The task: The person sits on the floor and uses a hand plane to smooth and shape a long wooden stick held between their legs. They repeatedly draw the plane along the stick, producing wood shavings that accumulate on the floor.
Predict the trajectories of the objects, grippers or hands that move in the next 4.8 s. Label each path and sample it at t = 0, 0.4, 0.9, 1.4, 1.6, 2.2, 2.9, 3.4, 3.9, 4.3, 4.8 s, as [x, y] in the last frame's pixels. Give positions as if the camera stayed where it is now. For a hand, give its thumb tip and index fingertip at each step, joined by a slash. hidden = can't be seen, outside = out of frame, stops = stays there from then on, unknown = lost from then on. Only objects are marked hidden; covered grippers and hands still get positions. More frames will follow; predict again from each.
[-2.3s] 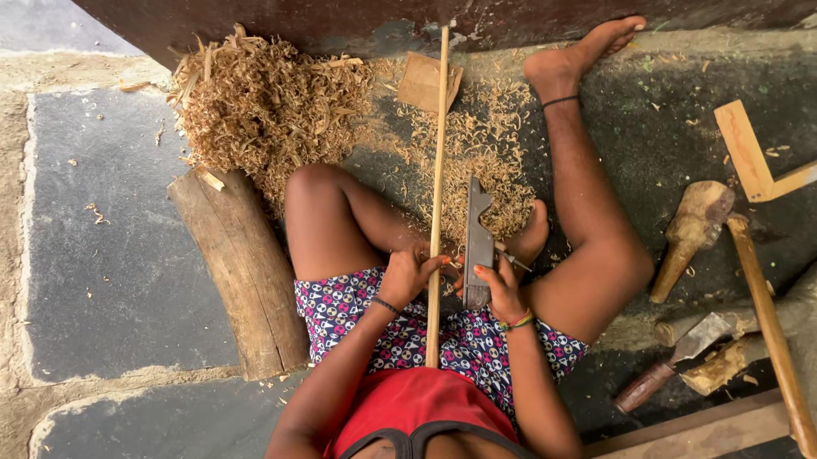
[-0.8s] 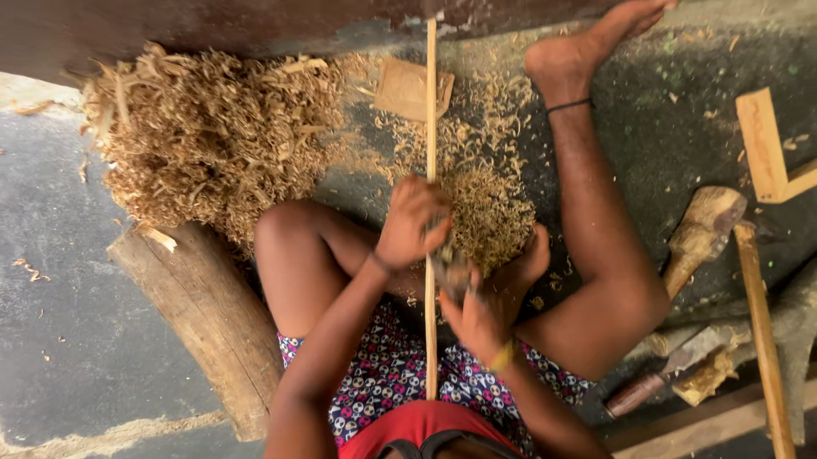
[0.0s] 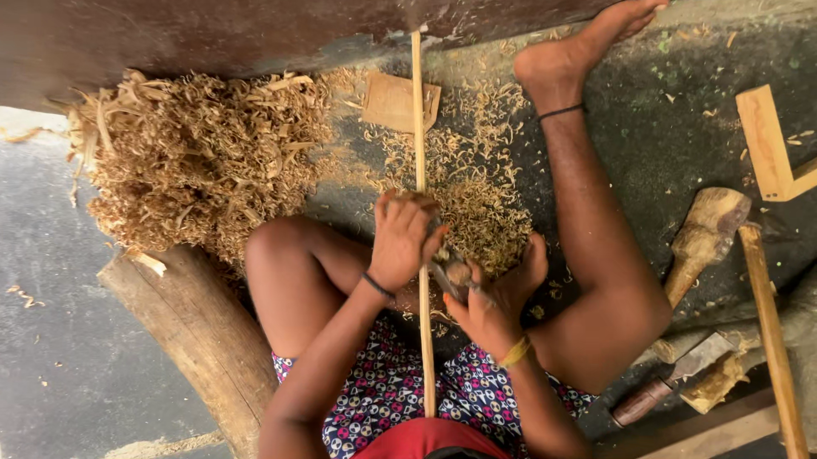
dark hand plane: [446, 261] [450, 144] [446, 250] [446, 148] [442, 193] [450, 168] [444, 142] [459, 305] [482, 374] [480, 335] [506, 300]
left hand: [446, 227]/[436, 207] [452, 96]/[434, 83] [458, 216]/[437, 197] [452, 113]/[424, 102] [448, 146]/[418, 135] [466, 135]/[441, 113] [451, 98]/[427, 81] [464, 281]/[445, 275] [439, 312]/[439, 277] [493, 311]/[493, 283] [488, 284]/[492, 254]
right hand: [448, 296]/[467, 259] [452, 169]/[470, 149] [440, 282]/[464, 255] [454, 184]/[473, 156] [448, 217]/[459, 199] [452, 206]/[462, 191] [445, 168]/[459, 157] [458, 330]/[468, 308] [493, 414]/[464, 381] [508, 350]/[460, 338] [531, 305]/[472, 318]

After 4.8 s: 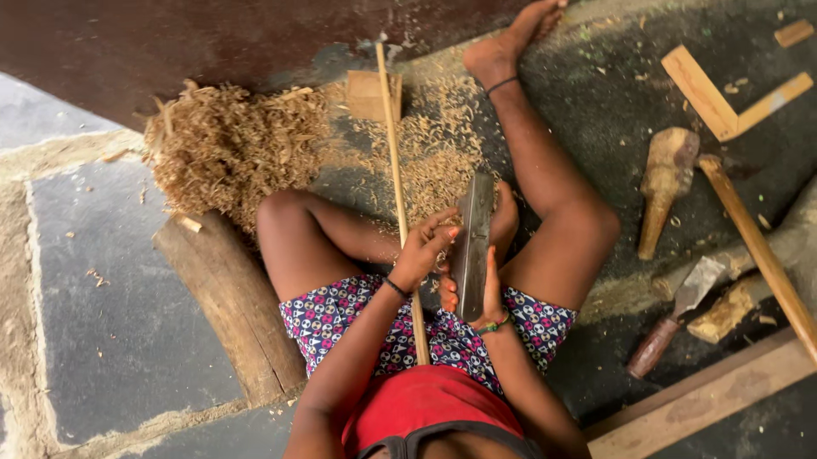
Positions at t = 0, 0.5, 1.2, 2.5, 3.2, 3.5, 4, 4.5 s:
dark hand plane: [474, 249] [469, 252] [473, 253] [474, 253] [453, 264] [487, 251] [501, 240] [473, 246]
left hand: [452, 232]/[456, 215] [456, 246]/[465, 243] [461, 255]/[469, 248] [457, 225]/[466, 224] [432, 246]/[450, 248] [427, 262]/[394, 232] [427, 268]/[425, 272] [426, 266]/[429, 273]
right hand: [496, 248]/[446, 268] [492, 253]/[443, 280] [497, 253]/[446, 279] [498, 252]/[446, 277] [478, 266]/[436, 285] [508, 256]/[457, 270] [523, 246]/[473, 257] [491, 251]/[453, 267]

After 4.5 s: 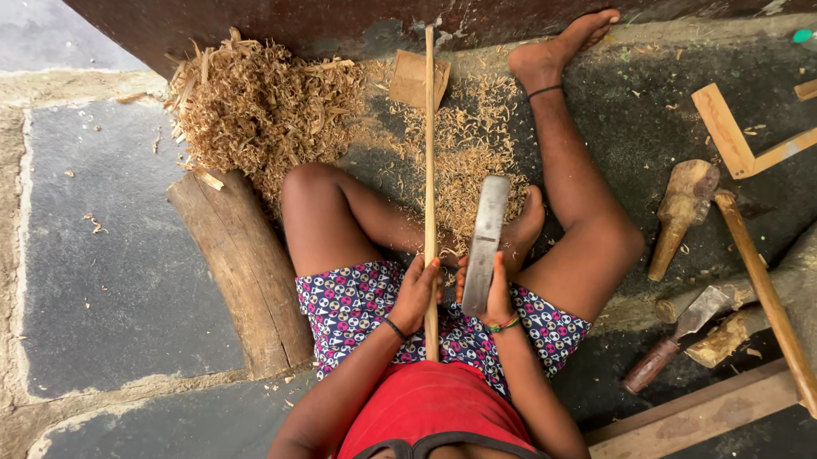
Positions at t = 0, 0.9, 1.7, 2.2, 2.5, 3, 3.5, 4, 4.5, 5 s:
dark hand plane: [485, 246] [459, 257] [434, 262] [447, 270] [446, 268] [447, 207] [449, 207] [446, 141] [447, 209] [445, 212]
left hand: [437, 260]/[438, 267] [437, 259]/[440, 260] [415, 237]/[388, 212] [444, 235]/[434, 229] [447, 232]/[436, 231] [450, 172]/[450, 174] [455, 166]/[454, 169] [448, 103]/[450, 109] [456, 174]/[452, 172] [453, 164]/[451, 168]
right hand: [503, 253]/[462, 265] [477, 265]/[449, 273] [443, 295]/[468, 270] [448, 303]/[473, 278] [447, 302]/[469, 260] [447, 230]/[469, 198] [444, 224]/[461, 202] [442, 162]/[464, 134] [441, 230]/[464, 204] [436, 220]/[460, 207]

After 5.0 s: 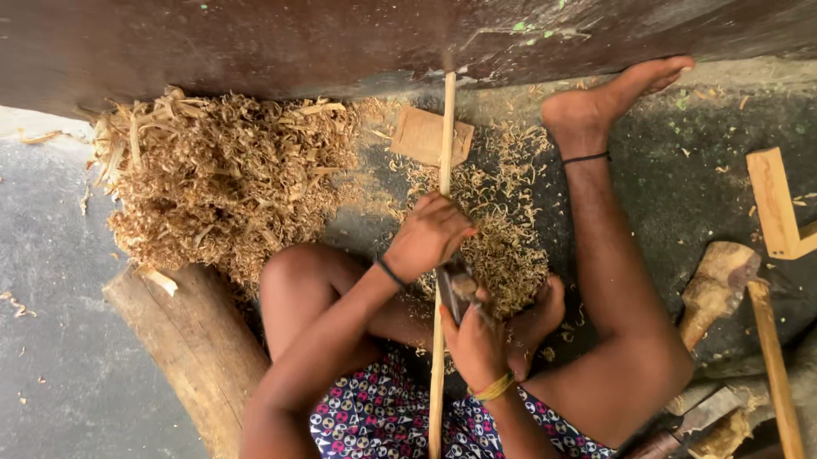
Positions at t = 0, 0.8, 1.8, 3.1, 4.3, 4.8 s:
dark hand plane: [457, 280] [463, 211] [466, 285] [469, 165] [464, 205] [469, 250]
left hand: [473, 220]/[469, 223] [483, 162]/[476, 166] [482, 236]/[476, 235] [484, 105]/[476, 108] [466, 156]/[464, 153] [469, 200]/[463, 200]
right hand: [445, 288]/[474, 267] [451, 236]/[475, 224] [454, 306]/[482, 286] [465, 190]/[490, 165] [462, 238]/[485, 220] [464, 276]/[485, 259]

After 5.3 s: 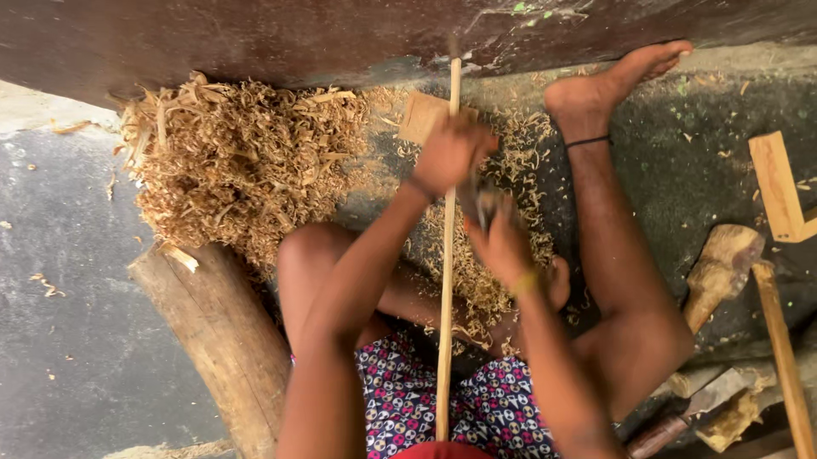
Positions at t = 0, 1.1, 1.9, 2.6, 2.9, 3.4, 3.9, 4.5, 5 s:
dark hand plane: [476, 198] [484, 232] [507, 307] [486, 280] [483, 282] [530, 310] [535, 313] [485, 304] [470, 310]
long thin wooden stick: [448, 250] [448, 250] [454, 250] [453, 244] [463, 232] [456, 248] [457, 245] [456, 257] [456, 257]
left hand: [490, 146]/[489, 142] [469, 190]/[457, 162] [459, 254]/[463, 244] [439, 257]/[439, 245] [463, 328]/[461, 316] [470, 315]/[463, 321] [468, 304]/[464, 309] [452, 330]/[430, 295] [474, 280]/[469, 272]
right hand: [471, 223]/[484, 207] [480, 253]/[493, 228] [502, 328]/[505, 312] [481, 319]/[498, 297] [482, 322]/[495, 299] [524, 336]/[533, 322] [528, 341]/[543, 320] [481, 343]/[500, 317] [464, 336]/[489, 304]

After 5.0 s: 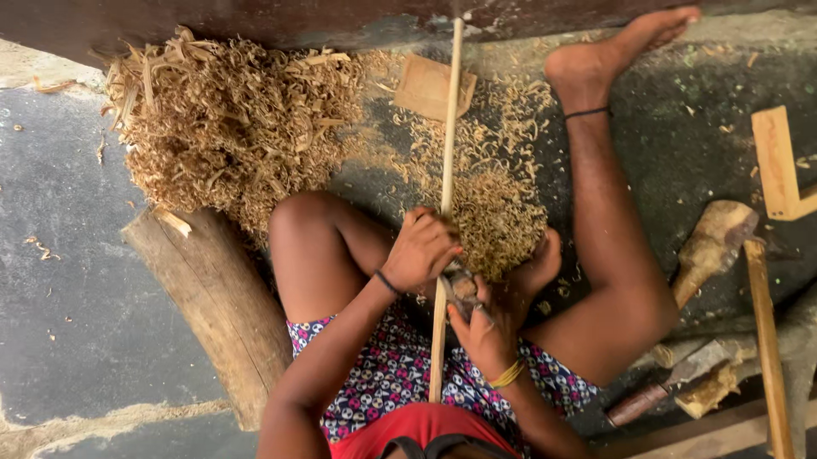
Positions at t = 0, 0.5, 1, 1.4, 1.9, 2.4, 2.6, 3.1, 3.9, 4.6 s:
dark hand plane: [457, 280] [472, 166] [459, 270] [465, 145] [458, 299] [467, 157] [462, 211] [466, 183] [452, 292] [456, 268]
left hand: [460, 250]/[456, 243] [482, 116]/[482, 118] [468, 231]/[463, 233] [475, 88]/[471, 90] [460, 253]/[451, 254] [469, 97]/[467, 98] [464, 166]/[467, 172] [468, 133]/[472, 137] [468, 245]/[474, 244] [484, 209]/[476, 210]
right hand: [451, 307]/[475, 277] [464, 190]/[478, 174] [454, 299]/[480, 269] [459, 163]/[486, 139] [451, 320]/[480, 293] [458, 174]/[483, 153] [455, 236]/[483, 221] [464, 213]/[488, 198] [445, 313]/[461, 292] [447, 281]/[458, 265]

